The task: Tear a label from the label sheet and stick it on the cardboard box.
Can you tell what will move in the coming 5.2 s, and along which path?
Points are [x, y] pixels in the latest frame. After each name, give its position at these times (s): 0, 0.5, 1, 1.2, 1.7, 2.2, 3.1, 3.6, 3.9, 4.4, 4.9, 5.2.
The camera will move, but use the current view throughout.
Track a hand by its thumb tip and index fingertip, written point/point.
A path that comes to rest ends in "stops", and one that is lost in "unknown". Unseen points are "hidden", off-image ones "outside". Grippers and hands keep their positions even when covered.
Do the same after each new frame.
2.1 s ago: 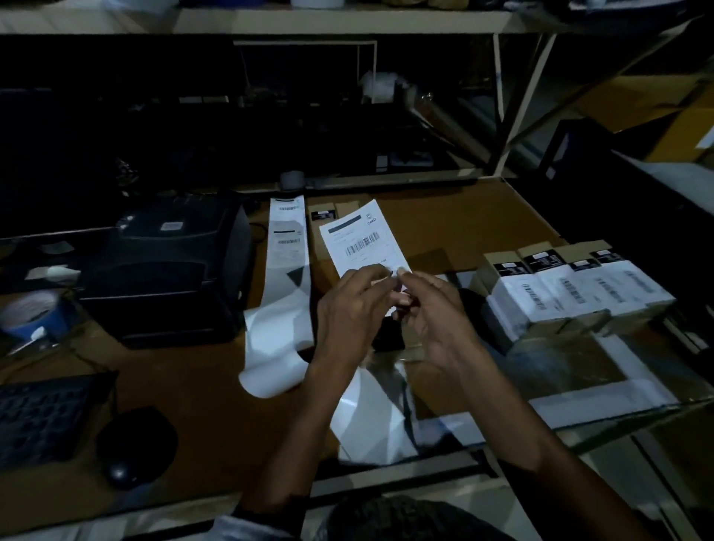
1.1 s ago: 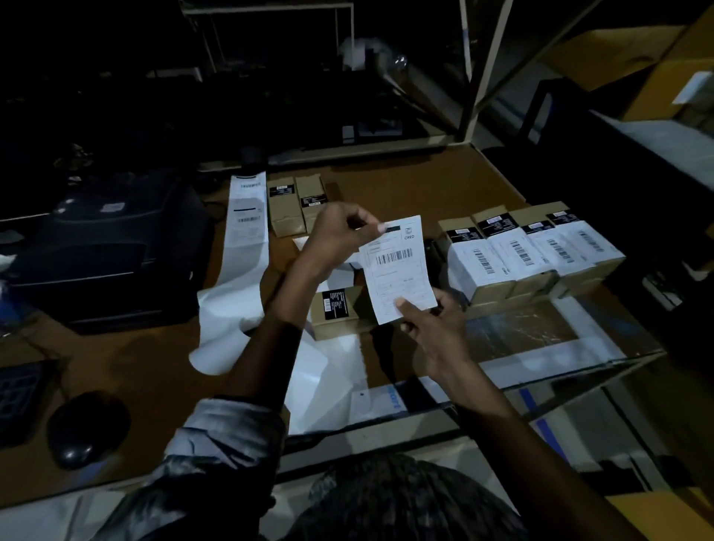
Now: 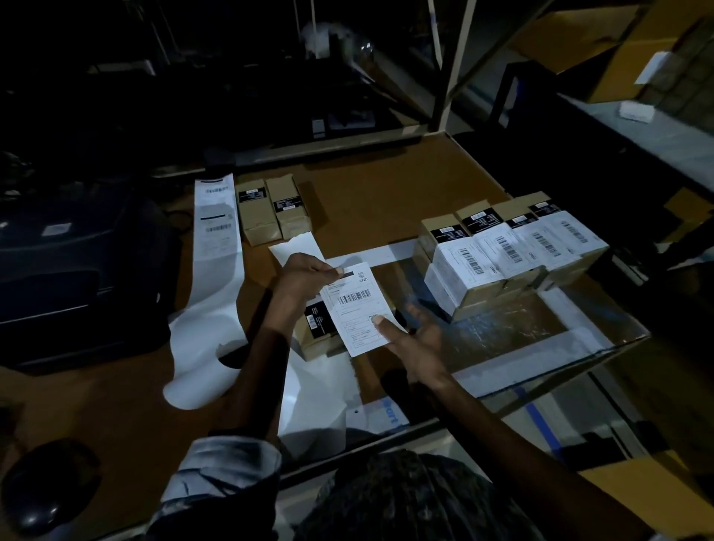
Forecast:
small cardboard box with black sticker: [326, 323] [326, 323] [326, 323] [326, 323] [326, 323] [326, 323] [326, 323] [326, 323] [326, 323] [354, 320] [335, 311] [337, 307]
left hand: [344, 269]/[340, 275] [340, 277]/[332, 280] [345, 278]/[340, 286] [346, 277]/[336, 281] [345, 278]/[337, 283] [345, 280]/[332, 283] [344, 282]/[338, 287] [346, 283]/[338, 291] [360, 285]/[335, 286] [339, 298]/[318, 268] [318, 306]/[295, 278] [316, 308]/[301, 274]
right hand: [376, 326]/[388, 308] [375, 322]/[399, 300] [377, 322]/[393, 306] [378, 325]/[389, 308] [379, 323]/[387, 308] [378, 324]/[387, 308] [378, 324]/[386, 310] [378, 324]/[389, 306] [379, 326]/[390, 310] [378, 326]/[400, 305] [329, 335]/[326, 301] [354, 308]/[361, 276]

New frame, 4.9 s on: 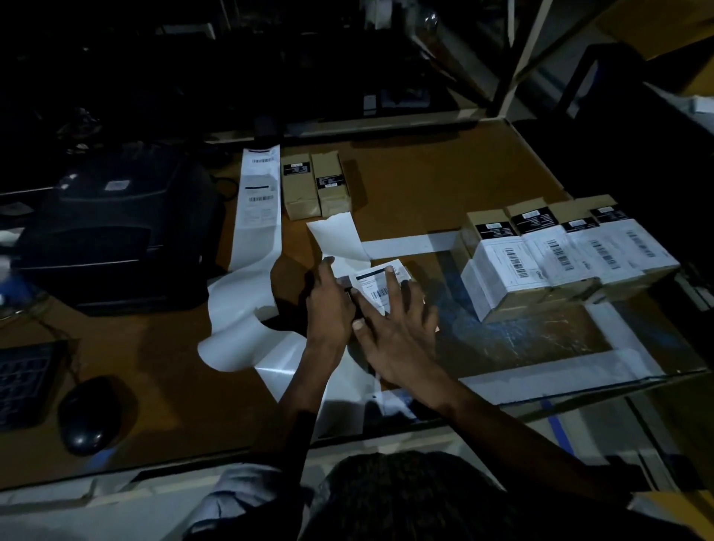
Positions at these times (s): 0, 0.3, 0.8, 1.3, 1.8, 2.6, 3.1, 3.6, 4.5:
white barcode shipping label: [383, 290] [387, 303] [385, 301] [391, 302] [382, 298] [392, 303] [389, 310] [391, 313] [390, 326]
left hand: [349, 288]/[329, 258] [347, 290]/[336, 254] [345, 290]/[337, 257] [348, 293]/[341, 259] [349, 291]/[341, 259] [363, 274]/[363, 253] [372, 273]/[363, 270] [361, 277]/[355, 283] [356, 278]/[353, 282]
right hand: [357, 319]/[358, 285] [385, 296]/[396, 264] [390, 294]/[399, 266] [410, 293]/[422, 266] [385, 299]/[389, 271] [402, 274]/[396, 260] [385, 277]/[380, 275] [391, 272]/[382, 272] [373, 284]/[369, 283]

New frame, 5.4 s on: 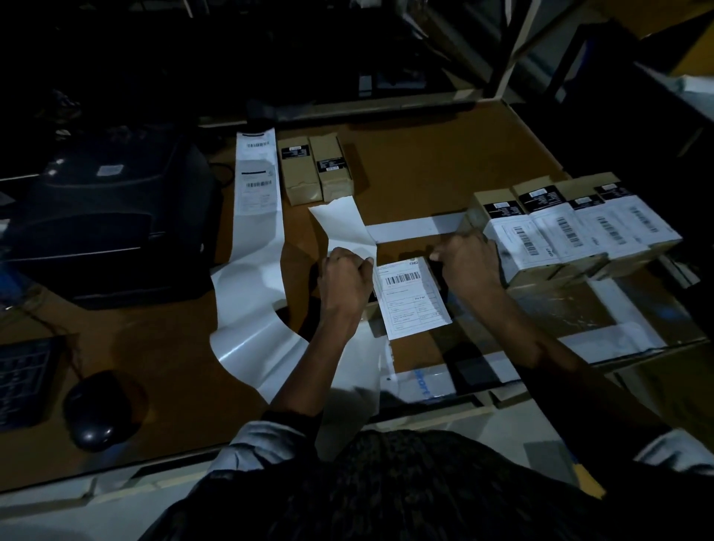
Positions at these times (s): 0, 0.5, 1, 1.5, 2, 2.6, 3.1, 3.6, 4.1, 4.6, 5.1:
white barcode shipping label: [409, 297] [411, 296] [415, 289] [412, 257] [412, 259] [413, 261] [403, 272] [405, 285] [406, 285] [413, 281] [411, 280]
small cardboard box with black sticker: [388, 290] [390, 289] [393, 287] [397, 288] [397, 286] [400, 287] [399, 291] [399, 294] [400, 294] [403, 289] [395, 285]
left hand: [368, 257]/[360, 273] [362, 288]/[363, 259] [383, 290]/[372, 253] [371, 274]/[372, 244] [402, 298]/[398, 241] [403, 299]/[401, 271] [402, 298]/[405, 275] [411, 298]/[406, 269] [398, 301]/[397, 272] [399, 296]/[396, 293] [393, 306]/[375, 245]
right hand: [446, 255]/[438, 256] [438, 306]/[426, 263] [445, 301]/[443, 257] [441, 282]/[450, 254] [428, 299]/[428, 256] [436, 301]/[424, 230] [425, 306]/[410, 272] [420, 307]/[413, 270] [428, 304]/[421, 275] [434, 293]/[426, 288] [435, 324]/[434, 270]

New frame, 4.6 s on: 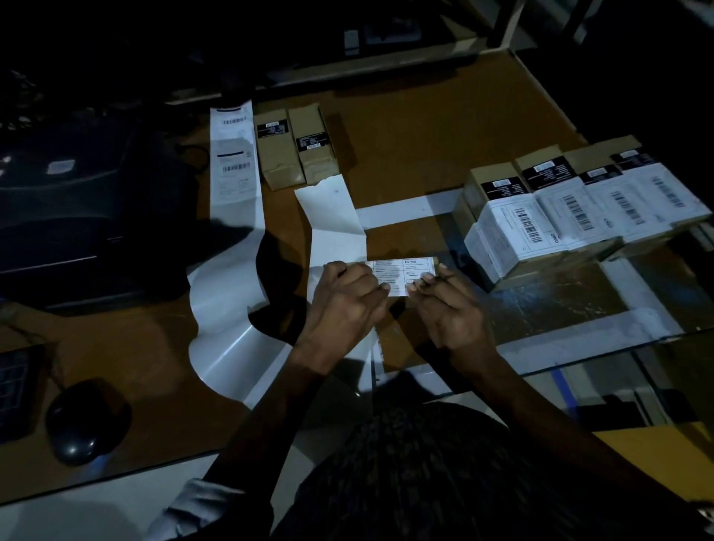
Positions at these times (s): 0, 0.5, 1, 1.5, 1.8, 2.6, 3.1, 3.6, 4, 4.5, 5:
small cardboard box with black sticker: [389, 284] [382, 279] [378, 272] [379, 273] [377, 274] [384, 272] [385, 289] stops
left hand: [385, 294]/[382, 289] [380, 302]/[358, 236] [387, 296]/[348, 239] [387, 297]/[349, 243] [380, 296]/[352, 247] [390, 299]/[352, 250] [352, 279]/[337, 240] [391, 302]/[379, 267] [383, 298]/[376, 264] [387, 303]/[376, 267] [378, 303]/[370, 266]
right hand: [422, 289]/[416, 282] [427, 320]/[423, 262] [414, 270]/[427, 234] [421, 264]/[435, 229] [365, 296]/[373, 256] [409, 274]/[418, 234] [408, 294]/[437, 248] [400, 297]/[419, 254] [413, 296]/[423, 253] [401, 298]/[418, 259] [426, 300]/[423, 251]

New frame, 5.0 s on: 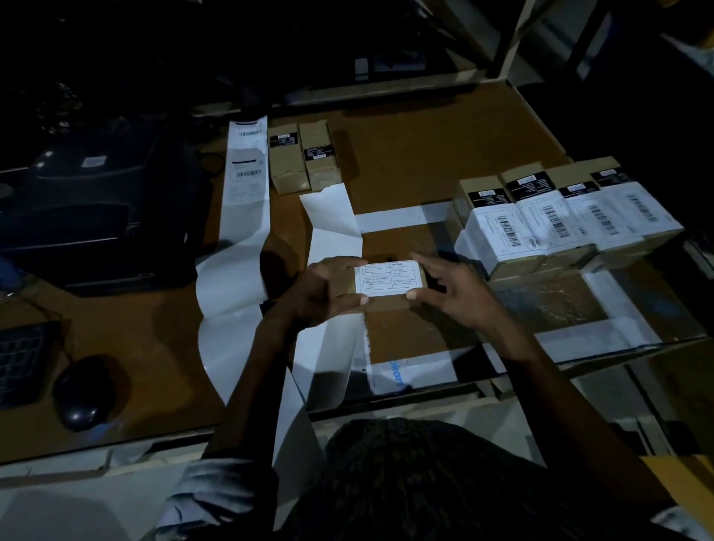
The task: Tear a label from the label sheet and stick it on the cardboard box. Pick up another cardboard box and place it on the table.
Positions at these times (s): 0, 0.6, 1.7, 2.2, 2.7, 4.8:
white barcode shipping label: [388, 278] [388, 278] [388, 295] [413, 277] [438, 269] [452, 257]
small cardboard box with black sticker: [375, 283] [375, 283] [376, 293] [404, 272] [430, 259] [445, 248]
blank white backing paper strip: [329, 327] [329, 327] [329, 327] [329, 327] [329, 327] [335, 295]
left hand: [368, 296]/[363, 263] [372, 298]/[364, 263] [364, 307]/[363, 272] [368, 298]/[359, 245] [418, 269]/[420, 250] [300, 244]/[298, 235]
right hand: [412, 296]/[413, 252] [400, 297]/[408, 258] [417, 291]/[431, 276] [420, 294]/[454, 266] [427, 297]/[455, 277] [320, 188]/[332, 173]

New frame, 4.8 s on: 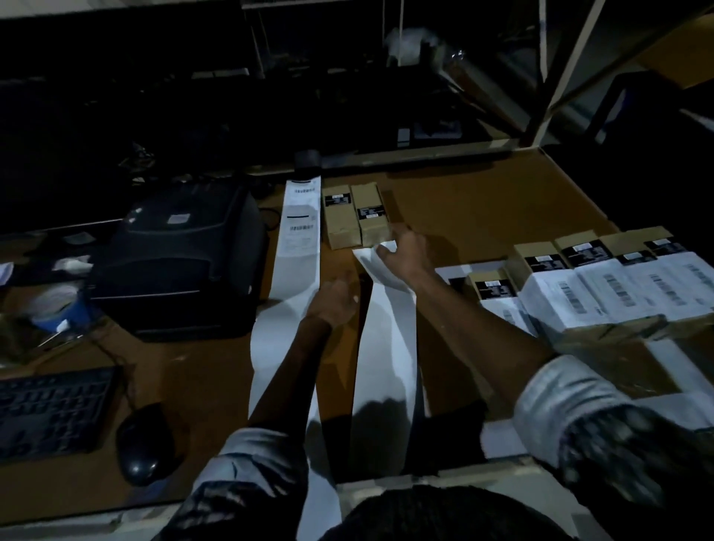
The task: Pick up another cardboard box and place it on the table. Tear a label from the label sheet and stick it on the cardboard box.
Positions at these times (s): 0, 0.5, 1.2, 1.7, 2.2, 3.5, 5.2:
small cardboard box with black sticker: [371, 213] [370, 212] [398, 204] [388, 310] [404, 340] [424, 347] [424, 347]
long label sheet with printed labels: [282, 329] [282, 329] [282, 329] [282, 329] [282, 329] [277, 334] [308, 317]
blank white backing paper strip: [386, 351] [390, 370] stops
right hand: [378, 247]/[388, 233] [359, 231]/[376, 217] [400, 211]/[428, 203] [385, 298]/[399, 297] [435, 322]/[448, 314] [374, 337]/[372, 320] [317, 317]/[329, 316]

